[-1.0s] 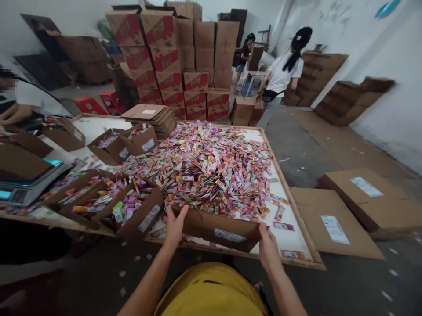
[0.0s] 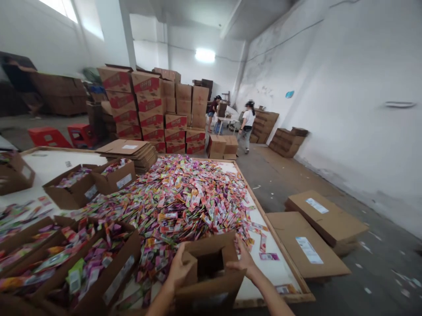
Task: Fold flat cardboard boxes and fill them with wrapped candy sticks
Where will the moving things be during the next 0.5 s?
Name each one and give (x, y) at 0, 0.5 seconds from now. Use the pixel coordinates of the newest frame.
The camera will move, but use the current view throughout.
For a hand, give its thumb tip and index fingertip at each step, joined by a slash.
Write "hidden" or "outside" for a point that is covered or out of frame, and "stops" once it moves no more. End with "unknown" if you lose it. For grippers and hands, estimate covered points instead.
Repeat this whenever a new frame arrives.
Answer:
left hand: (196, 258)/(194, 242) (185, 264)/(191, 263)

